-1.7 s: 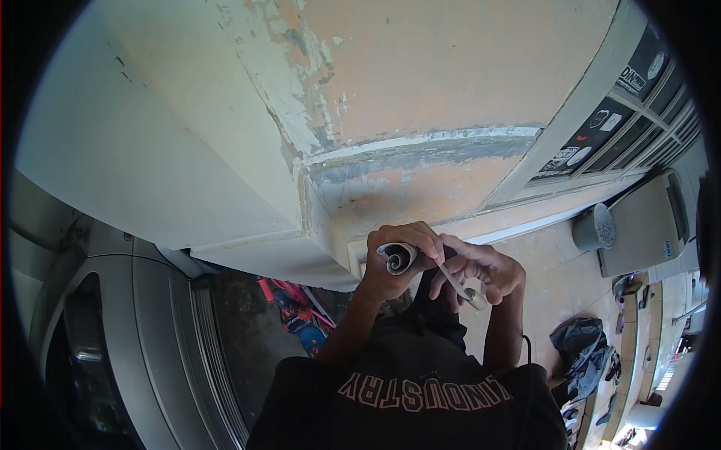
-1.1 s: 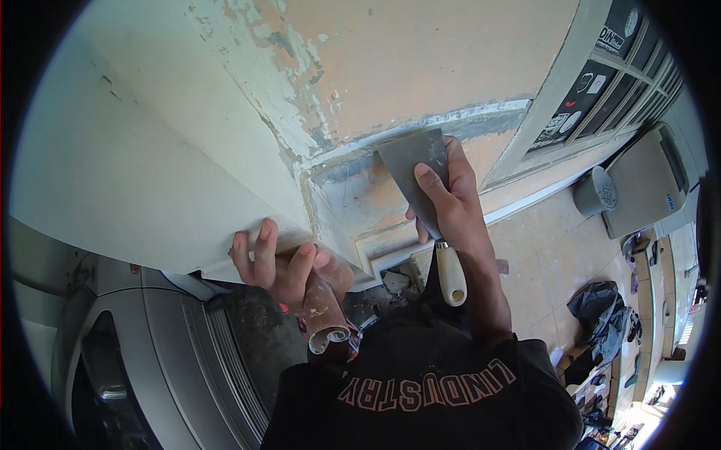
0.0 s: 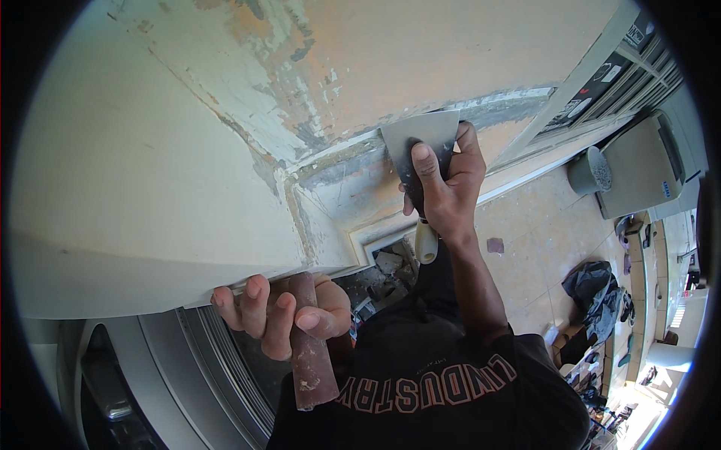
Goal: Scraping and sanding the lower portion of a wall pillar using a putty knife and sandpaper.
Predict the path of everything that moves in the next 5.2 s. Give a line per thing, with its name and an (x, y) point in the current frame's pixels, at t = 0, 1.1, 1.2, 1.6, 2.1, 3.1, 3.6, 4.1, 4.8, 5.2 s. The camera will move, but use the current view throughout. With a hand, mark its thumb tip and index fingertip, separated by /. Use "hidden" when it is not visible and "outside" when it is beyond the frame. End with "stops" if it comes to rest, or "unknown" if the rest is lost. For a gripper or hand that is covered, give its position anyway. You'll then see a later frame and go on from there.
putty knife with cream handle: (424, 171) (435, 180) (431, 179) (439, 185) (446, 181) (450, 167) (457, 180) stops
left hand: (306, 322)/(291, 295) (304, 317)/(294, 287) (295, 319)/(287, 286) (309, 312)/(292, 285) (303, 303)/(286, 284) (301, 308)/(301, 278) (313, 319)/(305, 291) (295, 310)/(281, 289) (299, 307)/(288, 285) (296, 301)/(287, 282)
right hand: (423, 140)/(431, 136) (427, 136)/(434, 133) (425, 136)/(435, 131) (425, 134)/(427, 136) (432, 137)/(433, 135) (439, 124)/(490, 119) (446, 130)/(494, 119) (440, 123)/(485, 117) (442, 127)/(491, 122) (437, 125)/(483, 116)

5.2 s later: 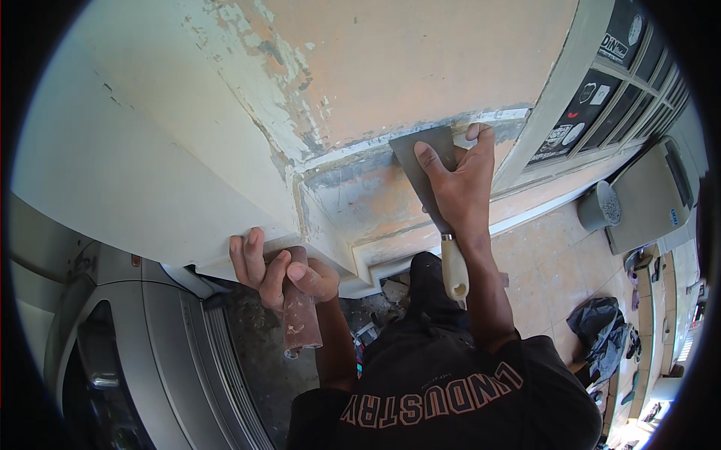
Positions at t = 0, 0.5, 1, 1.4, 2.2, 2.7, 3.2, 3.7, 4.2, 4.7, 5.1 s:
putty knife with cream handle: (434, 188) (437, 185) (434, 188) (437, 185) (435, 183) (443, 179) (451, 184) (455, 184) (455, 181) (442, 188) (429, 189)
rolled reddish sandpaper: (299, 306) (299, 305) (297, 307) (295, 302) (295, 305) (300, 306) (299, 306) (298, 304) (297, 303) (299, 306) (359, 329)
small folded pale sandpaper piece: (464, 139) (466, 137) (467, 142) (465, 137) (465, 138) (478, 139) (481, 139) (480, 137) (472, 129) (469, 137) (474, 153)
left hand: (287, 269)/(283, 254) (290, 270)/(282, 253) (294, 275)/(287, 256) (288, 268)/(285, 252) (294, 275)/(284, 258) (296, 270)/(286, 255) (295, 279)/(284, 258) (295, 276)/(285, 255) (288, 266)/(281, 250) (295, 264)/(287, 252) (367, 287)/(357, 272)
right hand: (419, 145)/(459, 138) (425, 142)/(465, 134) (425, 146)/(462, 139) (424, 141)/(460, 136) (425, 137)/(462, 139) (439, 140)/(472, 145) (443, 137)/(477, 135) (442, 136)/(476, 134) (437, 134)/(475, 128) (433, 135)/(469, 130) (436, 144)/(468, 144)

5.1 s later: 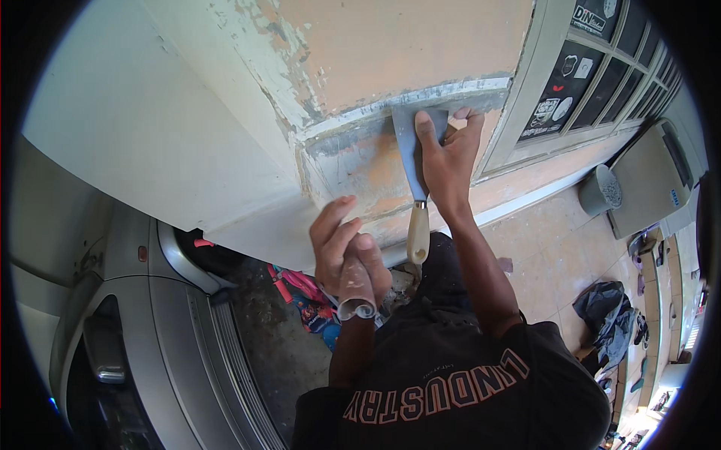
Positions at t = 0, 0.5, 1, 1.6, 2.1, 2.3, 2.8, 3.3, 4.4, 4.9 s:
putty knife with cream handle: (418, 160) (440, 260) (422, 246) (465, 149) (466, 150) (472, 145) (476, 150) (476, 147) (476, 141) (478, 147)
rolled reddish sandpaper: (355, 287) (402, 232) (355, 220) (414, 133) (408, 133) (414, 133) (415, 140) (416, 128) (422, 120) (428, 124)
left hand: (361, 243)/(351, 230) (422, 227)/(418, 228) (387, 209)/(376, 214) (450, 127)/(449, 138) (448, 127)/(443, 125) (451, 121)/(449, 120) (450, 126)/(447, 121) (450, 118)/(454, 133) (454, 109)/(458, 130) (458, 119)/(459, 144)
right hand: (421, 117)/(451, 116) (433, 249)/(453, 235) (441, 307)/(429, 267) (483, 217)/(490, 177) (457, 139)/(457, 119) (456, 139)/(454, 119) (455, 133)/(448, 120) (461, 139)/(449, 116) (453, 134)/(455, 106) (463, 144)/(460, 116)

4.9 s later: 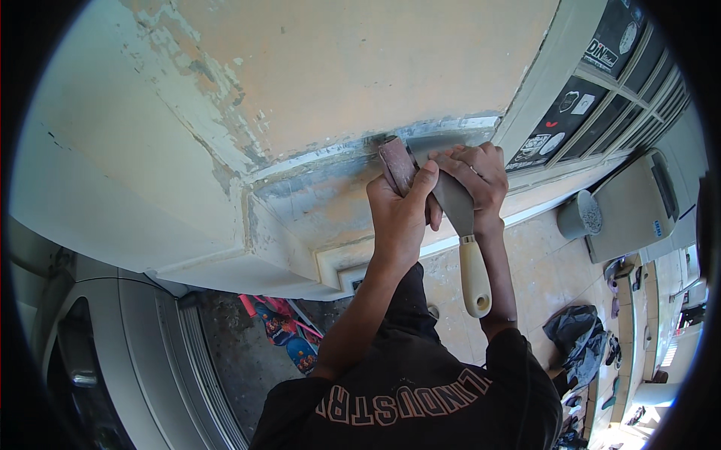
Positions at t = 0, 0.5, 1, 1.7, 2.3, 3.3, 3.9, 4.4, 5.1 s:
putty knife with cream handle: (452, 193) (460, 206) (484, 169) (484, 169) (467, 172) (476, 167) stops
rolled reddish sandpaper: (398, 165) (413, 186) (305, 312) (222, 313) (215, 315) (220, 322) stops
left hand: (432, 162)/(430, 190) (447, 185)/(434, 205) (328, 255)/(321, 248) (212, 267)/(211, 269) (204, 270)/(204, 272) (205, 279)/(202, 280) (208, 277)/(205, 277) (209, 283)/(207, 282) (206, 287)/(203, 281)
right hand: (436, 185)/(437, 155) (450, 265)/(474, 218) (492, 222)/(492, 191) (491, 219)/(484, 187) (477, 224)/(464, 193) (477, 222)/(473, 181) stops

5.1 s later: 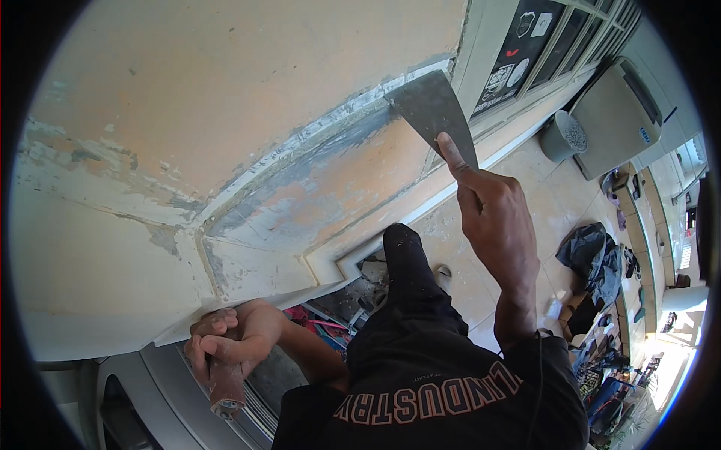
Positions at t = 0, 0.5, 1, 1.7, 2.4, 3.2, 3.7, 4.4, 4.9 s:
putty knife with cream handle: (440, 121) (435, 123) (447, 116) (432, 112) (409, 119) (460, 119) (449, 115) (423, 130) (412, 122)
right hand: (467, 183)/(445, 137) (454, 186)/(432, 137) (468, 179)/(449, 129) (440, 175)/(431, 123) (414, 178)/(402, 128) (486, 178)/(469, 131) (453, 174)/(447, 123) (441, 189)/(426, 133) (427, 185)/(412, 132)

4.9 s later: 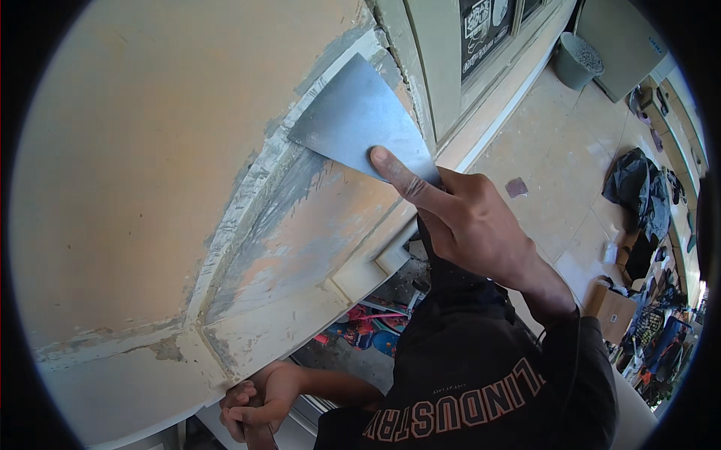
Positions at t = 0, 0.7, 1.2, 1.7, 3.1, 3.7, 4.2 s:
putty knife with cream handle: (372, 134) (363, 148) (351, 130) (332, 155) (374, 205) (432, 196) (383, 119)
right hand: (420, 201)/(370, 154) (405, 216)/(372, 161) (390, 197)/(354, 145) (385, 229)/(345, 160) (413, 248)/(405, 178) (455, 230)/(441, 219) (402, 159)/(399, 156)

